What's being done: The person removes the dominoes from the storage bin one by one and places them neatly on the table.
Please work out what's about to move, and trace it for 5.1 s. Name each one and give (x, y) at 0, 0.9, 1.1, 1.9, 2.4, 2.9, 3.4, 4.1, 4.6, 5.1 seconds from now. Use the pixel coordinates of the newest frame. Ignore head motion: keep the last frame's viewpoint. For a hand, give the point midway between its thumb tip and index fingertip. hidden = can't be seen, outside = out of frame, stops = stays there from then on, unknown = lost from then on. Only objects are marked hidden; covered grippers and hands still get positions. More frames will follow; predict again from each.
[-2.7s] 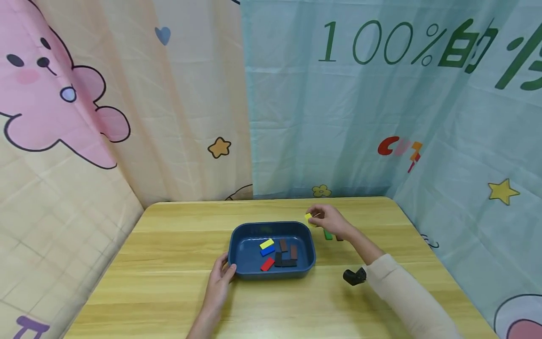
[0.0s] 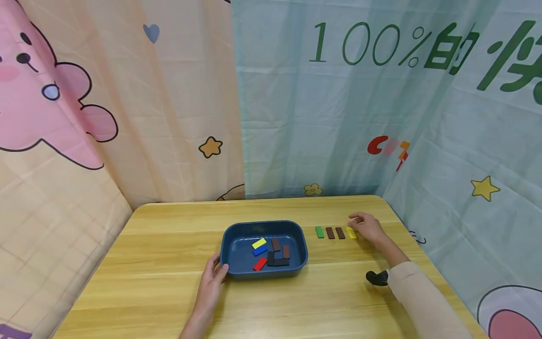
yellow domino: (259, 243) (259, 243) (259, 243) (259, 243) (259, 243) (259, 243) (257, 245) (255, 242) (260, 231) (280, 224)
right hand: (348, 222) (310, 206) (301, 204) (258, 214) (244, 227) (247, 243) (250, 248) (251, 246) (258, 234) (275, 224)

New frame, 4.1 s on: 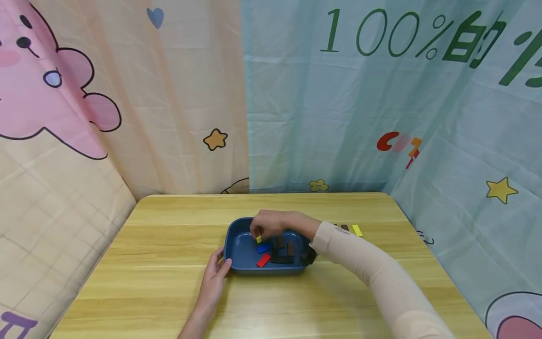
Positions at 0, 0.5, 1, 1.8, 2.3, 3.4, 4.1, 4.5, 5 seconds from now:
yellow domino: (259, 238) (265, 227) (286, 222) (324, 224) (331, 241) (331, 249) stops
right hand: (255, 242) (263, 230) (281, 220) (321, 222) (329, 239) (330, 247) (322, 237) (312, 230) (299, 226)

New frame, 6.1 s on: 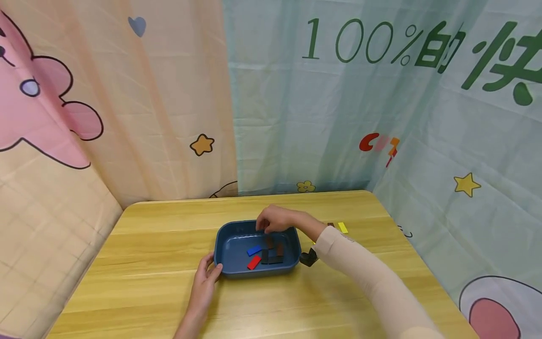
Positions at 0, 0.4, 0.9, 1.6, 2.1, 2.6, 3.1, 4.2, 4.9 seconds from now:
blue domino: (254, 250) (254, 250) (252, 250) (251, 249) (252, 240) (255, 228) (275, 228) (318, 236) (328, 246)
right hand: (258, 233) (253, 242) (249, 249) (250, 252) (251, 243) (253, 234) (273, 231) (317, 233) (328, 244)

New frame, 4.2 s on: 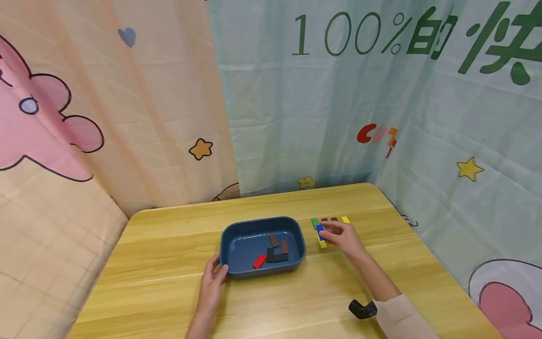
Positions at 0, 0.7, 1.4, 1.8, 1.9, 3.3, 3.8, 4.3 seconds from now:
blue domino: (320, 232) (332, 241) stops
right hand: (319, 229) (331, 240) (334, 241) (326, 232) (322, 230) (268, 231) (253, 247) (253, 256)

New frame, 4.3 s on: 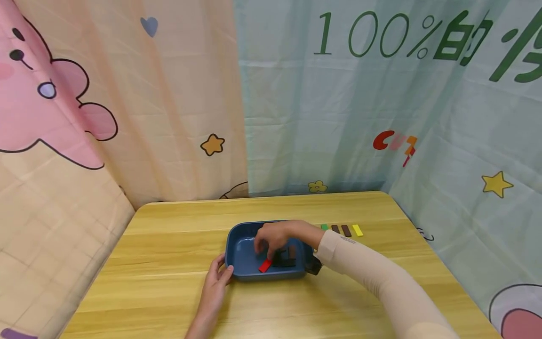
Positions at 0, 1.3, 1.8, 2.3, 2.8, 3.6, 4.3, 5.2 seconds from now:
red domino: (265, 266) (266, 258) (270, 245) (282, 234) (294, 233) (321, 233) (347, 242) (355, 248)
right hand: (260, 259) (267, 258) (271, 248) (284, 239) (294, 238) (319, 236) (345, 244) (354, 250)

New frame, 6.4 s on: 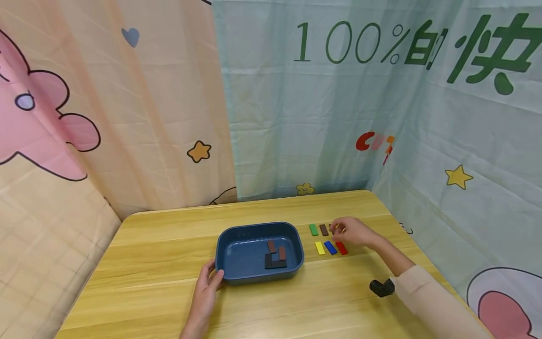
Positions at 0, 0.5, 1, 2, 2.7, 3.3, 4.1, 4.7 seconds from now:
black domino: (268, 261) (268, 261) (268, 261) (268, 261) (268, 261) (266, 259) (263, 248) (269, 237)
right hand: (330, 237) (315, 235) (296, 235) (267, 249) (266, 257) (266, 257) (264, 248) (270, 241)

